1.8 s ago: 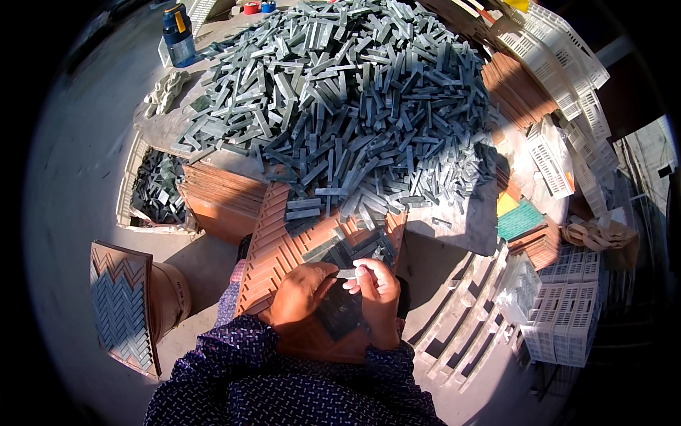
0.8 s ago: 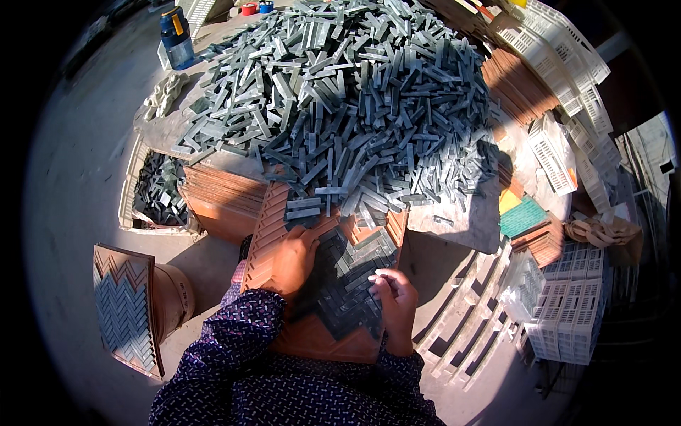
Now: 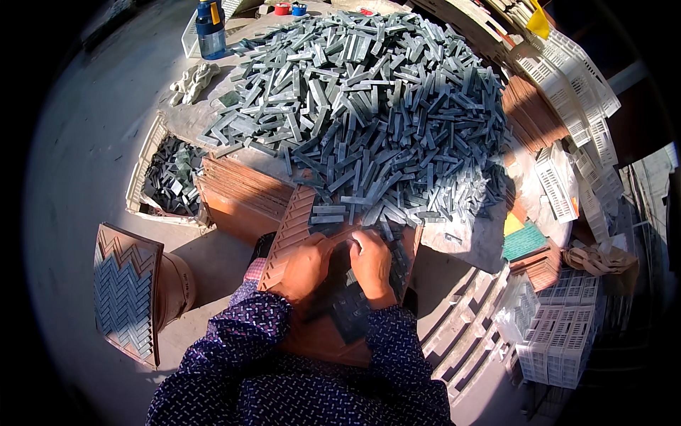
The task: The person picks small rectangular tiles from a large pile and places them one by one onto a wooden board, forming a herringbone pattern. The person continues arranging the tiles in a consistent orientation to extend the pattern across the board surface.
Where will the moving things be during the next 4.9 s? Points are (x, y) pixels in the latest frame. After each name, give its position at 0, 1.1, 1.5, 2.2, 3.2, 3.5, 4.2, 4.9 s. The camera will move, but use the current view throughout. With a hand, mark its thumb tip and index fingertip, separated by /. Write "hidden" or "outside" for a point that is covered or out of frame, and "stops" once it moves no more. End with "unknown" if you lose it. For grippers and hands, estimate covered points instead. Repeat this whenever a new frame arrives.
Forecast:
small gray rectangular tile: (355, 244) (324, 279) (291, 313) (291, 317) (291, 309) stops
small gray rectangular tile: (327, 219) (311, 228) (257, 303) (269, 311) (279, 298) (280, 297) (275, 300) (275, 300)
left hand: (327, 249)/(330, 243) (296, 240)/(297, 227) (254, 313)/(253, 299) (261, 324)/(259, 312) (268, 312)/(267, 302) (270, 309)/(270, 298) (264, 309)/(266, 302) (315, 243)/(313, 225)
right hand: (353, 242)/(355, 235) (331, 289)/(333, 279) (297, 324)/(299, 314) (294, 328)/(297, 311) (308, 309)/(310, 297) (303, 321)/(303, 307) (328, 308)/(329, 297) (335, 233)/(328, 220)

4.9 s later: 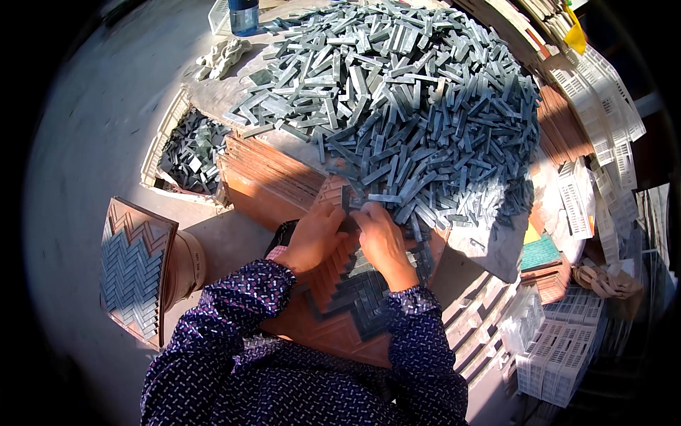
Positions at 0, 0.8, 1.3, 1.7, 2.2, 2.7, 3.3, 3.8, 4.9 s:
small gray rectangular tile: (347, 220) (325, 248) (323, 250) (322, 248) (298, 257) (293, 283) (300, 281) (291, 287) (291, 287)
small gray rectangular tile: hidden hidden hidden (367, 237) (355, 255) (315, 288) (318, 299) stops
small gray rectangular tile: hidden hidden hidden hidden (327, 255) (327, 255) (327, 255) (324, 259) (297, 285)
left hand: (341, 235)/(340, 217) (308, 258)/(310, 241) (305, 257)/(309, 240) (308, 255)/(313, 240) (284, 268)/(284, 256) (281, 293)/(280, 282) (288, 290)/(290, 280) (268, 268)/(270, 261) (280, 307)/(277, 293)
right hand: (362, 227)/(357, 214) (373, 192)/(406, 161) (345, 227)/(338, 212) (374, 229)/(381, 207) (356, 263)/(356, 249) (315, 297)/(320, 278) (326, 289)/(330, 274) (329, 268)/(330, 256) (324, 291)/(328, 281)

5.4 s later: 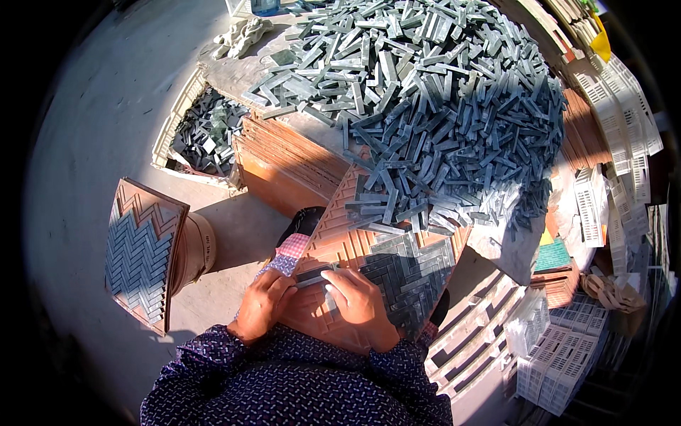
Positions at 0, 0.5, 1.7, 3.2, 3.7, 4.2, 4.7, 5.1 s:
small gray rectangular tile: (386, 229) (386, 229) (385, 232) (321, 262) stops
small gray rectangular tile: hidden hidden hidden hidden hidden (375, 242) (362, 246) (355, 266)
left hand: (292, 292)/(291, 283) (292, 293)/(293, 283) (289, 286)/(289, 277) (303, 272)/(303, 267) (303, 272)/(304, 260) (304, 269)/(302, 260) (287, 255)/(286, 250) (293, 261)/(295, 258)
right hand: (330, 287)/(327, 274) (332, 277)/(331, 269) (396, 244)/(397, 231) (343, 260)/(345, 254) (367, 256)/(369, 250) (373, 245)/(373, 237) (361, 245)/(363, 234) (359, 253)/(356, 243)

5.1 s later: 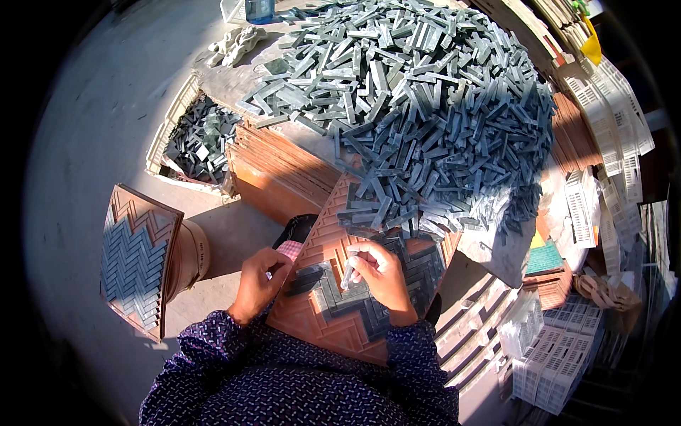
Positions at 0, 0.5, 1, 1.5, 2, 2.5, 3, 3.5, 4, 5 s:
small gray rectangular tile: hidden hidden hidden (348, 219) (316, 246) (315, 260) (323, 259) (319, 258) (319, 258) hidden
small gray rectangular tile: hidden hidden hidden hidden (364, 234) (364, 234) (358, 232) (350, 253) (343, 267) hidden
left hand: (287, 268)/(289, 265) (295, 271)/(298, 266) (316, 235)/(318, 227) (337, 225)/(343, 208) (296, 251)/(301, 242) (299, 269)/(304, 257) (308, 271)/(319, 258) (329, 309)/(348, 294) (327, 306)/(348, 292) (334, 291)/(346, 263)
right hand: (352, 259)/(349, 250) (344, 259)/(339, 251) (342, 255)/(338, 251) (339, 273)/(336, 260) (349, 288)/(351, 277) (353, 272)/(354, 263) (364, 240)/(367, 228) (348, 262)/(349, 241) (342, 261)/(339, 243) (367, 223)/(384, 212)

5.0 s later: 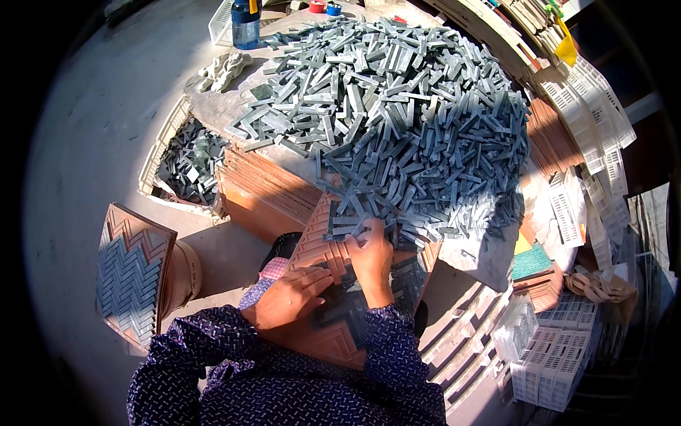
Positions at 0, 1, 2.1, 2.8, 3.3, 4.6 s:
small gray rectangular tile: (361, 233) (331, 274) (306, 263) (313, 262) (310, 263) hidden
small gray rectangular tile: hidden hidden hidden (354, 254) (332, 255) hidden
left hand: (320, 303)/(330, 276) (311, 284)/(313, 268) (292, 270)/(293, 261) (300, 267)/(302, 259) (279, 264)/(278, 260) (336, 239)/(338, 229)
right hand: (348, 238)/(364, 226) (346, 268)/(345, 265) (359, 273)/(354, 269) (355, 252)/(354, 248) (331, 246)/(335, 233) (366, 314)/(367, 306)

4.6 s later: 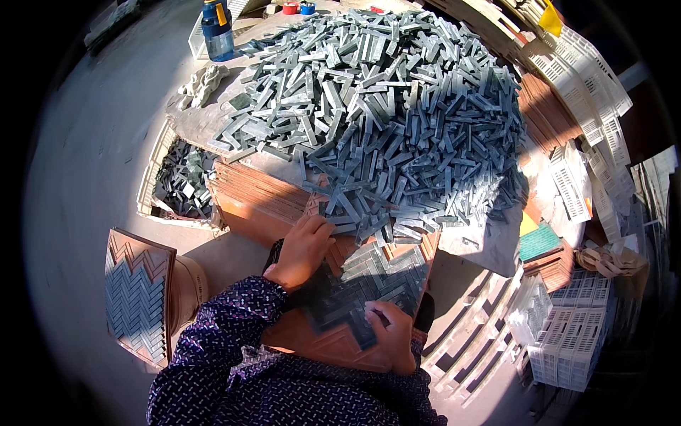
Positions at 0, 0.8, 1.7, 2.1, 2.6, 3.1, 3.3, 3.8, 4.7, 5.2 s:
small gray rectangular tile: (340, 229) (311, 228) (303, 254) (301, 252) (299, 249) hidden hidden hidden hidden hidden
small gray rectangular tile: hidden hidden hidden (308, 215) (280, 252) (303, 245) (308, 243) hidden hidden hidden
small gray rectangular tile: hidden hidden hidden hidden hidden hidden hidden (316, 218) (318, 243) (307, 245)
left hand: (329, 240)/(330, 230) (308, 237)/(307, 228) (300, 254)/(298, 247) (312, 231)/(302, 219) (283, 260)/(280, 249) (293, 252)/(291, 245) (297, 247)/(293, 243) (315, 230)/(313, 219) (325, 242)/(325, 239) (305, 237)/(309, 226)
right hand: (368, 313)/(369, 305) (384, 316)/(384, 311) (374, 316)/(374, 311) stops

